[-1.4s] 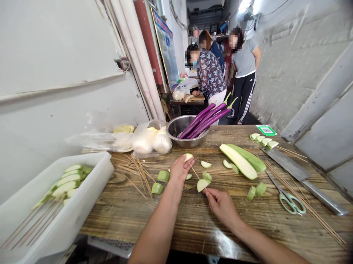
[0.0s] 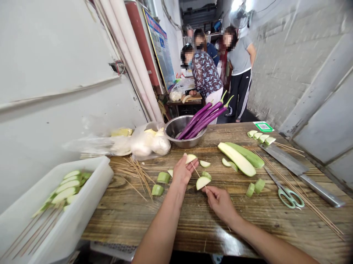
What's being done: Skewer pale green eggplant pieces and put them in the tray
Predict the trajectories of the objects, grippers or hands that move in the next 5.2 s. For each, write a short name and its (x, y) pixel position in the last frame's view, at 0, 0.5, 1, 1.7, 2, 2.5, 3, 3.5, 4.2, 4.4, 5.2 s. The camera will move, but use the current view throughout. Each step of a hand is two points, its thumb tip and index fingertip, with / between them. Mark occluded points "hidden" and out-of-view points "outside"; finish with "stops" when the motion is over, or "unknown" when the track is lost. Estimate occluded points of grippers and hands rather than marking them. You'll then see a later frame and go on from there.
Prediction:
wooden skewer with pale green eggplant: (202, 183) (202, 184) (204, 184) (205, 182) (204, 182) (206, 179) (208, 175) (226, 161) (226, 161) (224, 162) (203, 180)
pale green eggplant slice: (191, 158) (193, 160) (195, 161) (198, 163) (199, 163) (203, 165) (206, 166) (224, 153) (224, 153) (221, 154) (198, 173)
pale green eggplant slice: (205, 164) (205, 164) (205, 164) (205, 164) (205, 164) (205, 164) (205, 164) (205, 164) (204, 163) (200, 162) (184, 156)
left hand: (187, 155)/(189, 156) (189, 157)/(190, 158) (191, 158)/(192, 159) (194, 160)/(195, 160) (195, 160)/(196, 162) (198, 161)/(199, 163) (204, 162)/(205, 164) (191, 156)/(189, 153) (206, 166)/(207, 159) (203, 166)/(205, 160) (183, 152)/(184, 154)
right hand: (206, 189)/(201, 195) (207, 190)/(202, 198) (207, 190)/(203, 198) (207, 189)/(203, 196) (207, 189)/(204, 196) (208, 187)/(204, 194) (210, 182)/(205, 188) (225, 169)/(220, 168) (226, 166)/(222, 167) (224, 167)/(219, 168) (208, 187)/(205, 194)

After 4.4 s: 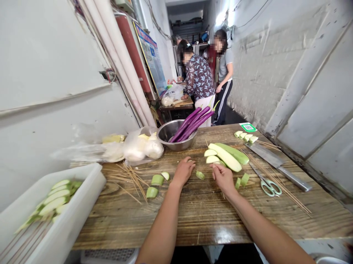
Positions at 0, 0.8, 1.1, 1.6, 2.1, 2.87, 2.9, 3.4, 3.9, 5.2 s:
wooden skewer with pale green eggplant: (213, 160) (195, 178) (194, 180) (194, 180) (195, 179) (195, 180) (195, 180) (195, 181) (196, 180) (197, 177)
pale green eggplant slice: (210, 153) (190, 172) (189, 174) (189, 174) (190, 173) (190, 174) (190, 174) (191, 174) (192, 174) (194, 170)
pale green eggplant slice: (192, 162) (176, 158) (176, 159) (177, 160) (179, 158) (182, 158) (182, 158) (184, 159) (186, 160) (192, 163)
left hand: (195, 166)/(197, 160) (175, 154)/(177, 155) (174, 154)/(177, 157) (176, 155)/(178, 157) (178, 155)/(180, 156) (180, 156)/(180, 158) (181, 156)/(180, 158) (183, 157)/(182, 158) (185, 159)/(185, 159) (192, 161)/(191, 162)
right hand: (213, 165)/(209, 166) (200, 184)/(197, 191) (199, 185)/(197, 192) (199, 185)/(198, 193) (199, 185)/(197, 193) (198, 186)/(195, 193) (198, 186)/(195, 194) (198, 186)/(197, 196) (199, 187)/(198, 196) (200, 184)/(197, 191)

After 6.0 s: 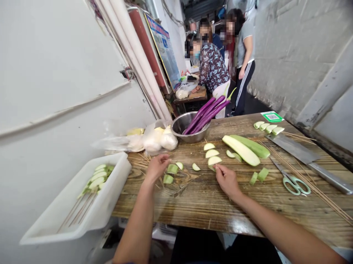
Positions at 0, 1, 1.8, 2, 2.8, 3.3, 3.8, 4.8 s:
wooden skewer with pale green eggplant: (214, 161) (213, 161) (212, 162) (207, 166) (204, 169) (204, 172) stops
pale green eggplant slice: (212, 153) (211, 154) (209, 155) (203, 159) (199, 163) (200, 165) stops
pale green eggplant slice: (209, 147) (208, 148) (206, 149) (198, 152) (195, 157) (195, 160) stops
pale green eggplant slice: (172, 170) (175, 166) (179, 158) (182, 151) (189, 150) stops
left hand: (173, 160)/(171, 156) (176, 171)/(177, 159) (181, 162)/(178, 150) (183, 157)/(183, 148) (188, 149)/(189, 145) stops
right hand: (217, 168)/(212, 167) (217, 168)/(212, 170) (215, 168)/(210, 171) (212, 172)/(207, 176) (208, 175)/(206, 181) (208, 177)/(206, 183) stops

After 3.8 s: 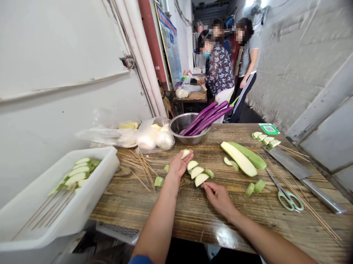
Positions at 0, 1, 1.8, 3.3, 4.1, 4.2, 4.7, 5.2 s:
wooden skewer with pale green eggplant: (201, 179) (202, 179) (202, 180) (204, 179) (209, 168) (210, 168) stops
pale green eggplant slice: (197, 172) (197, 172) (198, 171) (201, 171) (207, 161) stops
pale green eggplant slice: (192, 165) (193, 165) (194, 164) (197, 164) (205, 153) stops
pale green eggplant slice: (186, 153) (187, 154) (190, 154) (196, 156) (202, 146) (203, 147) stops
left hand: (184, 151)/(186, 150) (186, 151)/(188, 150) (189, 152)/(191, 151) (196, 154)/(198, 154) (202, 154)/(208, 155) (206, 156)/(211, 158) (212, 162)/(214, 162) (213, 164)/(214, 165)
right hand: (205, 185)/(201, 192) (205, 185)/(201, 191) (205, 186)/(200, 192) (207, 187)/(203, 194) (212, 177)/(206, 179) (213, 176)/(206, 178) (214, 176)/(207, 177) (213, 177)/(207, 180)

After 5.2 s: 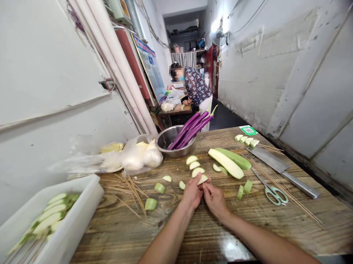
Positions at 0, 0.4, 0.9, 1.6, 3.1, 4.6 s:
wooden skewer with pale green eggplant: (202, 180) (202, 180) (199, 184) (197, 187) (196, 188) (161, 191)
pale green eggplant slice: (198, 172) (199, 170) (196, 174) (192, 179) (191, 181) (169, 174)
pale green eggplant slice: (195, 165) (195, 164) (190, 167) (188, 170) (187, 175) (165, 168)
pale green eggplant slice: (192, 159) (193, 158) (187, 162) (182, 165) (185, 168) (160, 163)
left hand: (201, 173)/(203, 174) (198, 170)/(204, 173) (192, 168)/(196, 169) (186, 165)/(188, 167) (181, 164)/(186, 165) (163, 167)/(164, 168)
right hand: (204, 187)/(199, 191) (204, 185)/(201, 193) (201, 188)/(199, 197) (199, 192)/(198, 200) (199, 193)/(197, 201) (197, 197)/(194, 197)

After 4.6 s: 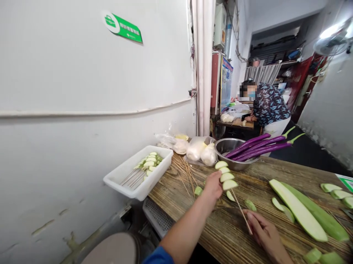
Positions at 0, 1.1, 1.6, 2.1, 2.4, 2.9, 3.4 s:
wooden skewer with pale green eggplant: (230, 186) hidden (156, 162) stops
pale green eggplant slice: (227, 177) hidden (158, 160) stops
pale green eggplant slice: (224, 171) hidden (159, 157) stops
pale green eggplant slice: (221, 165) hidden (160, 155) stops
pale green eggplant slice: (207, 185) (207, 185) (207, 185) (208, 185) (213, 187) (213, 188) (217, 185)
right hand: (247, 215)/(240, 213) (249, 211)/(244, 215) (283, 207)/(270, 208) outside outside outside outside

